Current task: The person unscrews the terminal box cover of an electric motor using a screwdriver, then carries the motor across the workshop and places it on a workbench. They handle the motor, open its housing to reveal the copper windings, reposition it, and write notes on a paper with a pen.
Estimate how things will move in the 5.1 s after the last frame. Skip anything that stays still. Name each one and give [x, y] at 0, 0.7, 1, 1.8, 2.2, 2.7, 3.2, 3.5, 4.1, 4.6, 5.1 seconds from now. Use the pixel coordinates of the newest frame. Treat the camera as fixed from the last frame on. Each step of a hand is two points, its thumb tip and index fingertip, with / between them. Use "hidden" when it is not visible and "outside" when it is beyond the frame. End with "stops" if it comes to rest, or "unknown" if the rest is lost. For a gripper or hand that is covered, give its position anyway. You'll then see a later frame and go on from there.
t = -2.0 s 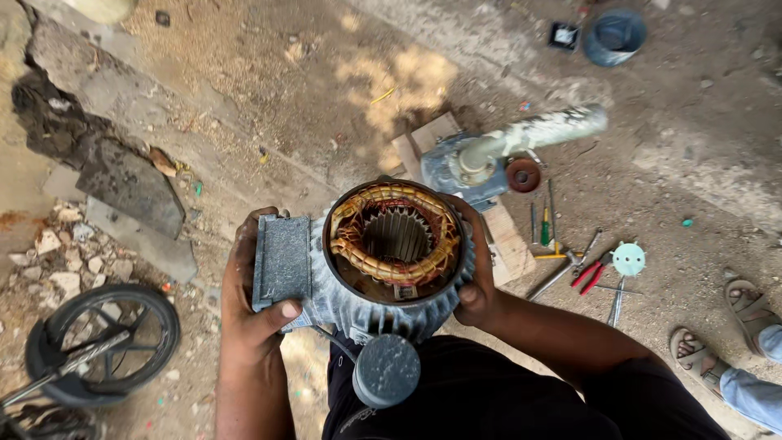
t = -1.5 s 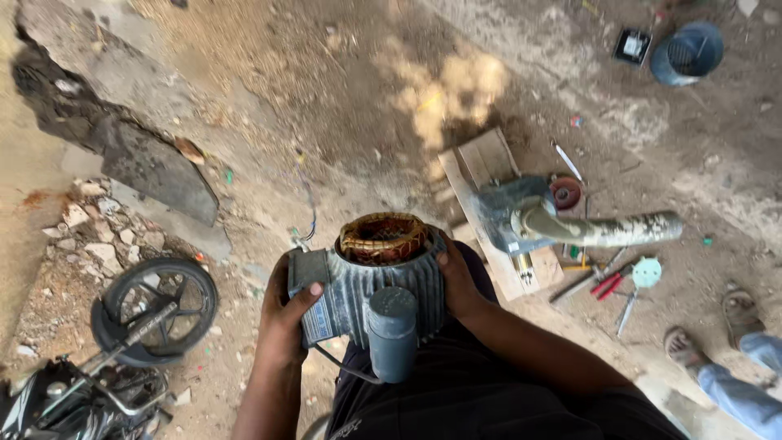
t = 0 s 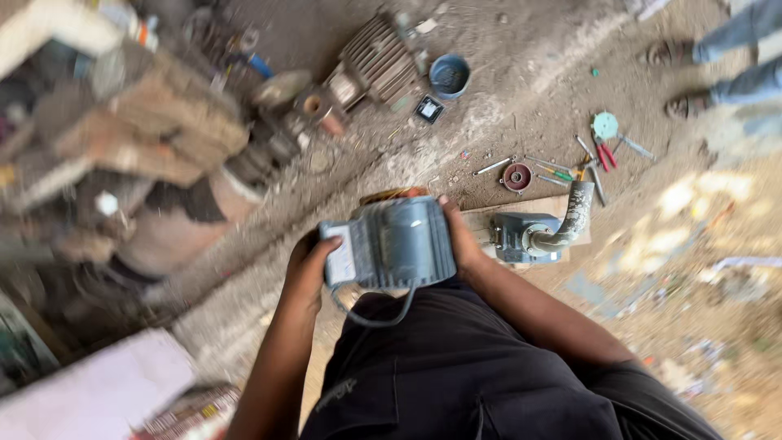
grey electric motor housing with copper windings: [393, 242] [341, 138] [396, 40] outside outside outside outside outside outside outside outside
left hand: [332, 241]/[334, 231] [263, 129]/[270, 134] outside/[331, 21] outside outside outside outside outside outside outside outside
right hand: [445, 196]/[408, 203] [392, 78]/[363, 103] [460, 2]/[421, 27] outside outside outside outside outside outside outside outside

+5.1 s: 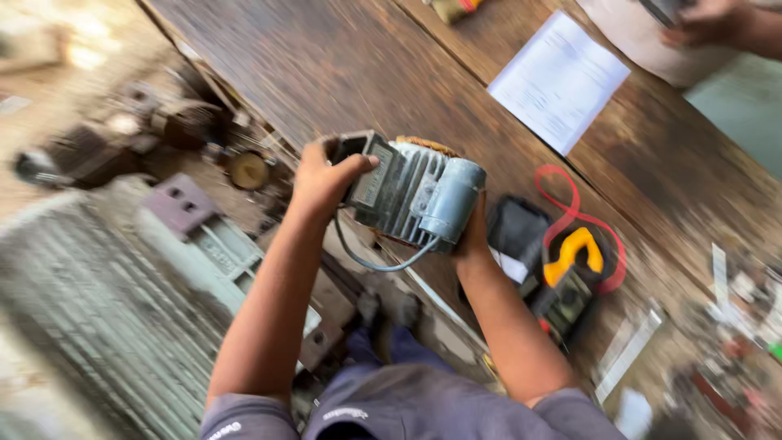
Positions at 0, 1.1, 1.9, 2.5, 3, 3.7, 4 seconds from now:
grey electric motor housing with copper windings: [413, 193] [415, 100] [445, 112] [411, 92] [412, 103] [413, 125] [413, 125]
left hand: [367, 160]/[361, 150] [402, 36]/[375, 44] [459, 58]/[422, 21] [412, 43]/[397, 17] unknown
right hand: [482, 182]/[452, 175] [463, 125]/[463, 132] [457, 316]/[466, 299] [477, 350]/[483, 336] [482, 357]/[489, 345] outside outside

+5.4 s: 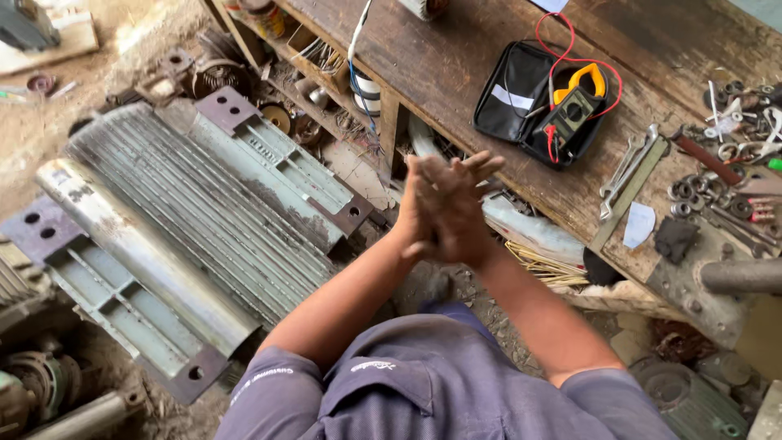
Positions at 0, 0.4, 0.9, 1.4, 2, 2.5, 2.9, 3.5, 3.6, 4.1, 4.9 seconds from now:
grey electric motor housing with copper windings: [425, 6] [425, 6] [425, 6] [425, 6] [425, 6] [425, 6] [425, 6] [425, 6] [425, 6] outside outside
left hand: [396, 155]/[474, 152] [488, 188]/[471, 131] [406, 119]/[422, 104] [482, 139]/[443, 130] [485, 146]/[440, 133] [489, 142]/[447, 150] [467, 134]/[438, 121] [409, 51]/[368, 38] [402, 15]/outside outside [407, 7]/outside
right hand: [422, 240]/[440, 177] [542, 171]/[488, 143] [461, 158]/[471, 121] [455, 158]/[459, 132] [454, 159]/[460, 134] [453, 160]/[459, 133] [454, 168]/[468, 133] [466, 169]/[487, 132] [467, 169]/[488, 134] stops

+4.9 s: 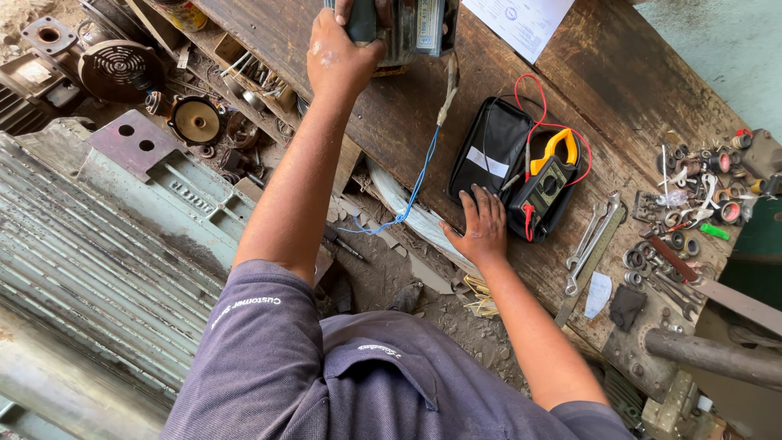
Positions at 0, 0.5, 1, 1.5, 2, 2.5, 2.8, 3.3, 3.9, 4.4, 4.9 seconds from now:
grey electric motor housing with copper windings: [391, 29] [398, 33] [397, 33] [396, 33] [393, 35] [385, 32] [384, 32] [389, 35] [390, 37] [389, 37] [386, 46]
left hand: [376, 45]/[341, 21] [377, 38]/[347, 10] [376, 41]/[344, 13] [375, 39]/[343, 11] [370, 40]/[338, 13] [362, 39]/[329, 11] [362, 41]/[330, 12] [368, 40]/[337, 9] [366, 38]/[336, 11] [365, 40]/[334, 7] [358, 58]/[332, 31]

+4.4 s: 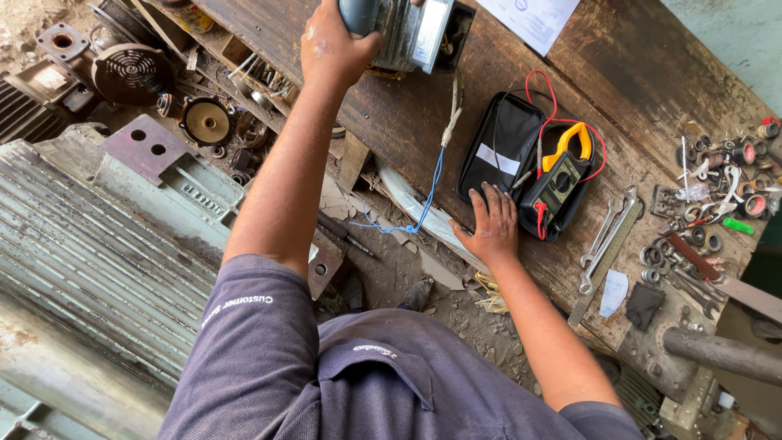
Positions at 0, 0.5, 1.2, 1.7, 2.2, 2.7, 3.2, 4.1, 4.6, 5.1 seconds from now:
grey electric motor housing with copper windings: [398, 33] [396, 43] [372, 38] [375, 35] [372, 41] [369, 45] [368, 45] [375, 36] [375, 37] [381, 31]
left hand: [375, 37]/[343, 4] [367, 56]/[340, 29] [341, 76]/[319, 41] [348, 77]/[312, 32] [339, 87]/[306, 39] [335, 97]/[305, 50] [334, 100]/[305, 54] [336, 78]/[316, 34] [347, 78]/[317, 35] [359, 62]/[319, 4]
right hand: [454, 222]/[472, 190] [453, 221]/[472, 189] [406, 79]/[436, 24] [394, 92]/[424, 47] [389, 102]/[419, 51] [388, 112]/[418, 57] [387, 115]/[416, 59] [389, 100]/[418, 57] stops

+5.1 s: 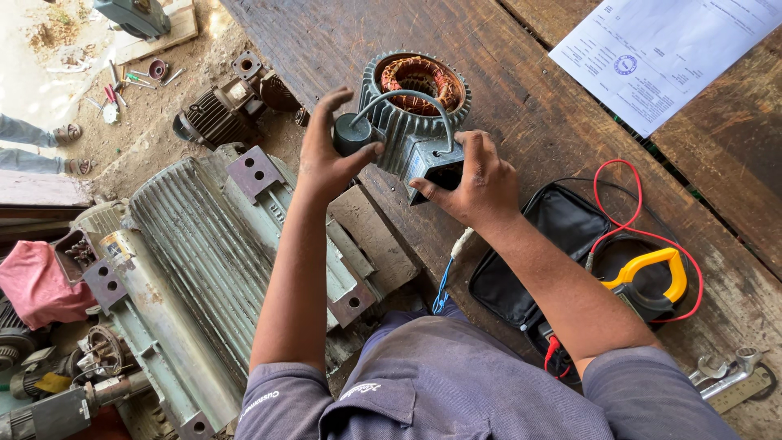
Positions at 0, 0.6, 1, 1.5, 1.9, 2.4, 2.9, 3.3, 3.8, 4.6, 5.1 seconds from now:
grey electric motor housing with copper windings: [413, 112] [415, 113] [415, 114] [416, 114] [423, 126] [434, 142] [437, 139] stops
left hand: [383, 145]/[350, 91] [416, 149]/[396, 135] [408, 170]/[371, 100] [409, 181]/[395, 109] [420, 204]/[408, 135] [433, 203]/[396, 121] [440, 197]/[388, 94] [439, 195]/[387, 93] [437, 194]/[385, 89] stops
right hand: [412, 184]/[460, 137] [413, 184]/[460, 138] [412, 185]/[460, 136] [412, 199]/[461, 145] [422, 221]/[470, 164] [429, 237]/[477, 183] [483, 207]/[491, 152] [499, 179]/[483, 131] [488, 168]/[481, 133] [479, 191]/[467, 166] [476, 198]/[465, 166]

